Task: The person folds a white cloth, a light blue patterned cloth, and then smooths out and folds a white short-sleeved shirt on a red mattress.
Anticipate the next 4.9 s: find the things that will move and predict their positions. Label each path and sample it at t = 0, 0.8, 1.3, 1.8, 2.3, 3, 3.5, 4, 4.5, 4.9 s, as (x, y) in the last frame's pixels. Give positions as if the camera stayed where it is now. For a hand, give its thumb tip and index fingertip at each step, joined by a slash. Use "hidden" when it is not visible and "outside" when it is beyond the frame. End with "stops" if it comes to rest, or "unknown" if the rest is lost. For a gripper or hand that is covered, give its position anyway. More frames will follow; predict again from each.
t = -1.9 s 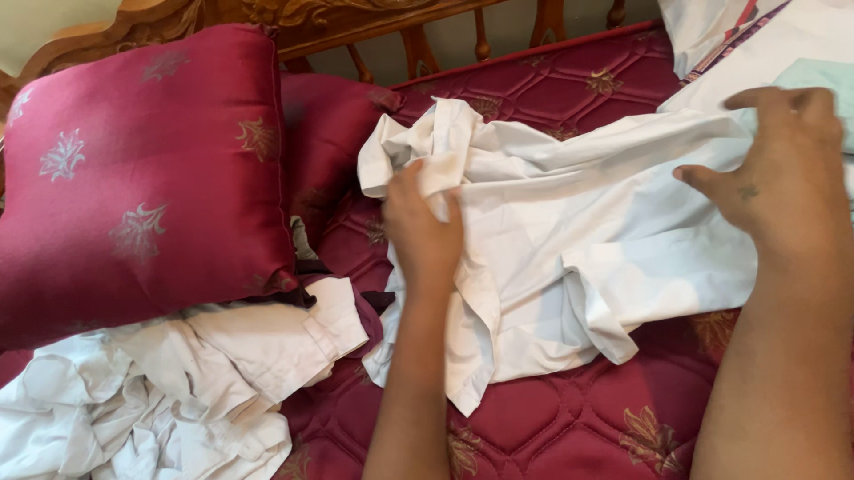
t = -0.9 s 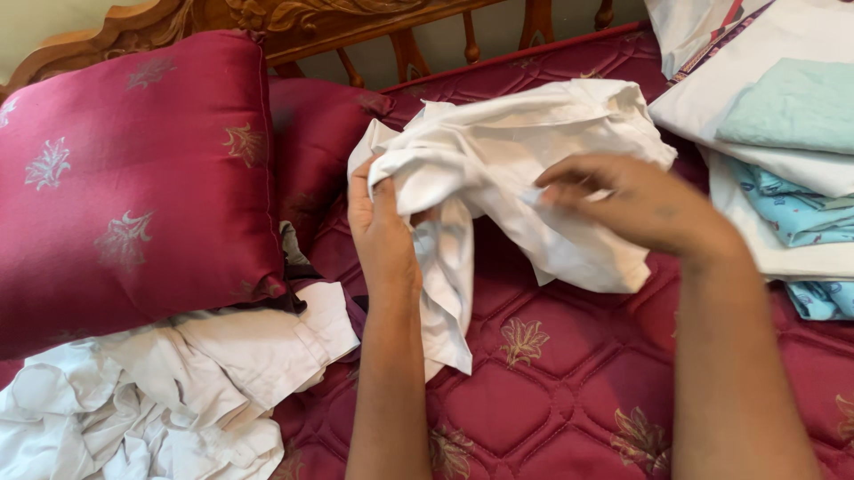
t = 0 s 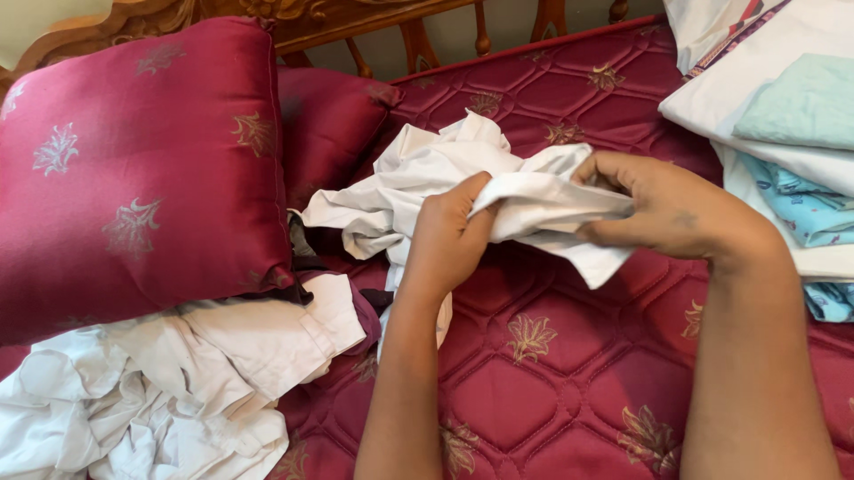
white short-sleeved shirt: (460, 187) (516, 189) (486, 188) (539, 185) (547, 204) (548, 245) (542, 282) (530, 226) (561, 234) (566, 221)
left hand: (496, 202)/(502, 195) (517, 246)/(524, 224) (432, 181)/(482, 162) (419, 183)/(383, 161) (510, 237)/(512, 214) (426, 205)/(417, 178) (442, 228)/(419, 189) (408, 208)/(370, 178) (428, 226)/(418, 211) (435, 238)/(414, 213)
right hand: (585, 229)/(568, 196) (704, 124)/(719, 97) (595, 150)/(610, 139) unknown

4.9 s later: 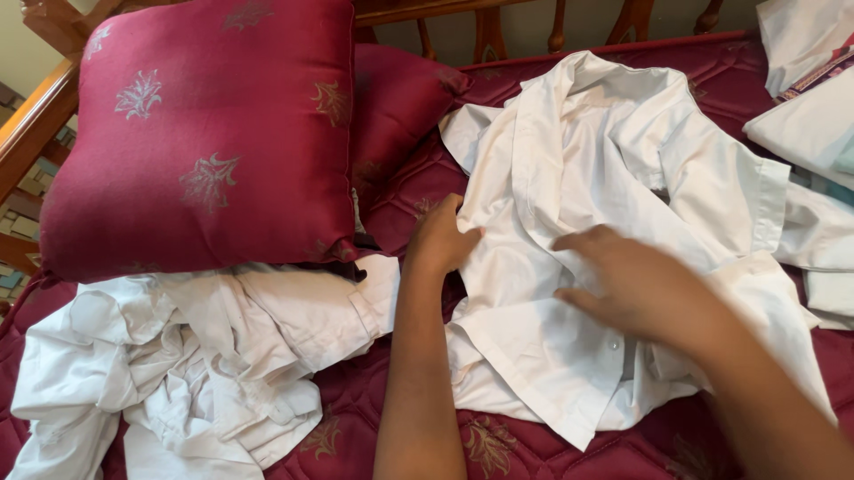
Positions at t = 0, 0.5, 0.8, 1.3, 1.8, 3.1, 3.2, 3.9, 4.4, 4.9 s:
white short-sleeved shirt: (621, 233) (617, 234) (632, 210) (634, 206) (631, 195) (629, 237) (632, 237) (634, 232) (636, 221) (638, 220)
large maroon satin cushion: (207, 136) (207, 136) (207, 136) (207, 136) (207, 136) (207, 136) (207, 136) (207, 136) (170, 122) (165, 143)
left hand: (478, 231)/(459, 202) (475, 213)/(454, 197) (478, 205)/(472, 196) (463, 248)/(456, 233) (411, 194)/(418, 190) (413, 235)/(427, 219) (407, 235)/(428, 220) (457, 198)/(409, 164) (376, 170)/(316, 133) (512, 204)/(463, 181)
right hand: (593, 285)/(587, 250) (639, 224)/(633, 198) (561, 271)/(561, 216) (627, 331)/(599, 287) (591, 273)/(571, 232) (535, 319)/(533, 302) (533, 364)/(529, 349) (570, 262)/(559, 219) (580, 250)/(565, 210) (604, 221)/(587, 193)

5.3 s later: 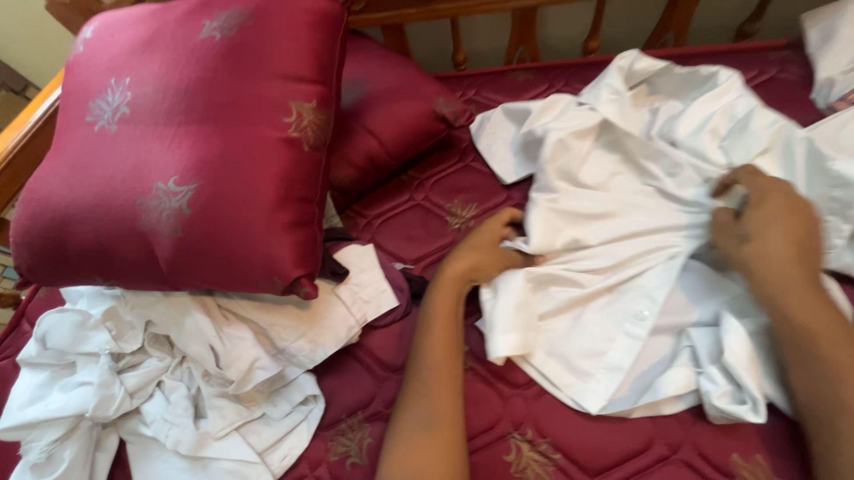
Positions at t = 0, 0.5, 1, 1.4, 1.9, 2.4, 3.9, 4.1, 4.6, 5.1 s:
white short-sleeved shirt: (654, 233) (650, 240) (651, 250) (649, 231) (652, 226) (633, 225) (626, 255) (633, 263) (615, 258) (624, 252)
left hand: (540, 265)/(530, 227) (556, 225)/(527, 191) (544, 161)/(524, 153) (520, 141)/(486, 82) (494, 275)/(476, 271) (480, 229)/(472, 231) (440, 287)/(423, 281) (447, 282)/(429, 256) (536, 141)/(536, 109) (510, 203)/(485, 149)
right hand: (726, 216)/(723, 198) (603, 171)/(602, 127) (623, 162)/(624, 115) (679, 142)/(700, 93) (521, 234)/(511, 188) (517, 356)/(542, 324) (631, 215)/(627, 173) (607, 202)/(621, 163) (590, 202)/(611, 158) (601, 213)/(614, 166)

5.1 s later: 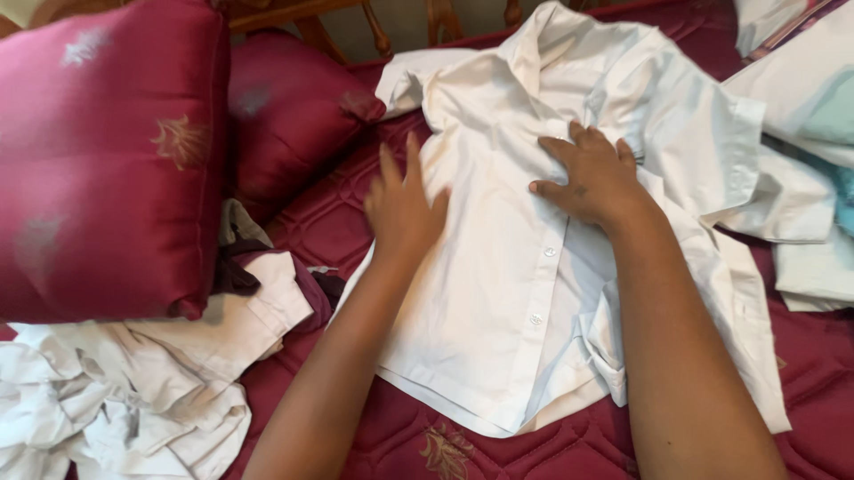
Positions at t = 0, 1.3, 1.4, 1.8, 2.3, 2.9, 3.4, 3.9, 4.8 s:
white short-sleeved shirt: (560, 227) (550, 219) (544, 219) (527, 212) (519, 192) (496, 200) (499, 199) (503, 201) (485, 183)
left hand: (444, 190)/(409, 138) (524, 300)/(541, 273) (486, 299)/(497, 268) (593, 352)/(550, 236) (470, 261)/(490, 226) (491, 268)/(508, 235) (438, 181)/(416, 133) (478, 197)/(446, 155) (439, 172)/(416, 140)
right hand: (532, 189)/(542, 138) (768, 65)/(749, 66) (788, 56)/(760, 53) (593, 103)/(587, 88) (660, 151)/(691, 125) (579, 164)/(591, 148) (633, 66)/outside (495, 176)/(499, 133) (547, 114)/(563, 67)

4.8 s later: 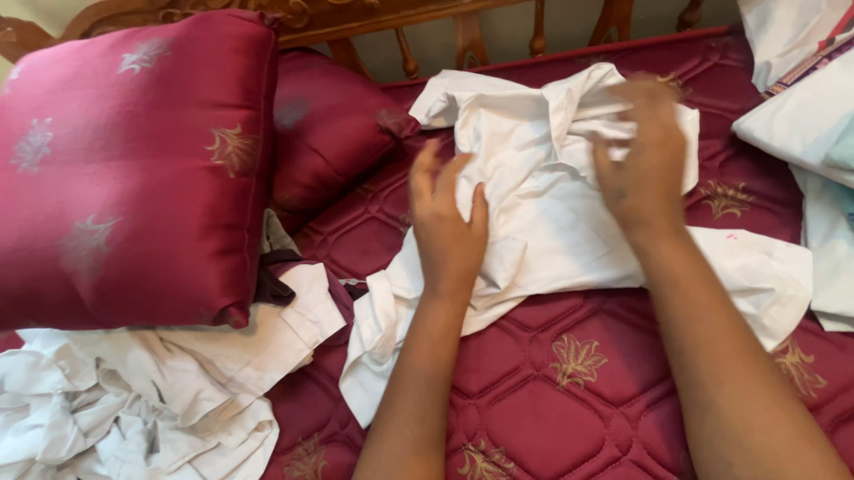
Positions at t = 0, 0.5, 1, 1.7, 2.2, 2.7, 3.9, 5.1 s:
white short-sleeved shirt: (534, 213) (534, 213) (534, 213) (571, 187) (548, 203) (563, 193) (578, 193) (574, 198)
left hand: (482, 188)/(464, 155) (494, 182)/(465, 151) (458, 163)/(365, 125) (506, 206)/(448, 160) (622, 275)/(629, 245) (673, 226)/(676, 204) (645, 235)/(668, 162) (559, 244)/(522, 188)
right hand: (589, 138)/(611, 95) (513, 176)/(523, 133) unknown

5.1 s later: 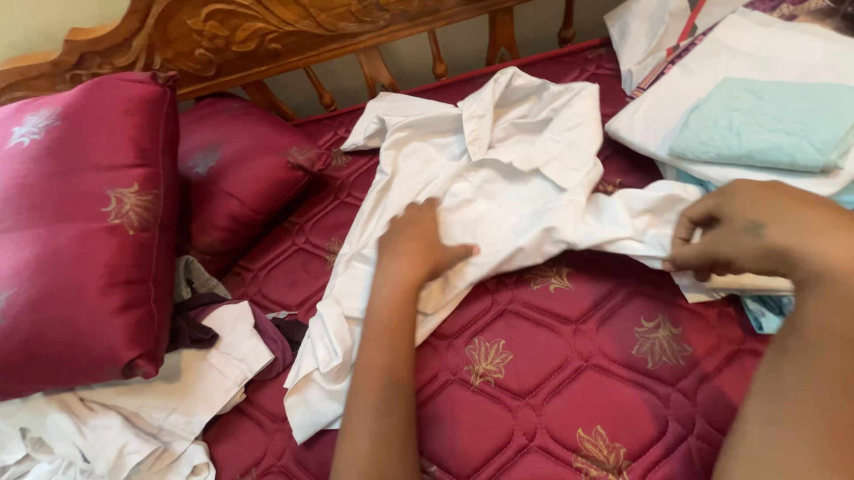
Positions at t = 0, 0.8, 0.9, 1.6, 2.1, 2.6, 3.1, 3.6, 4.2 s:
white short-sleeved shirt: (467, 213) (461, 211) (461, 211) (465, 220) (495, 222) (492, 172) (491, 168) (482, 178) (494, 203)
left hand: (471, 254)/(433, 207) (377, 182)/(374, 170) (374, 181)/(374, 169) (382, 308)/(374, 276) (392, 272)/(352, 243) (358, 185)/(325, 135) (335, 210)/(328, 208) (265, 203)/(259, 193) (336, 276)/(326, 263)
right hand: (665, 267)/(685, 264) (585, 216)/(591, 173) (578, 215)/(583, 176) (621, 152)/(624, 143) (629, 204)/(657, 180) (622, 231)/(629, 185) (643, 223)/(642, 184) (665, 216)/(665, 185) (664, 245)/(664, 222)

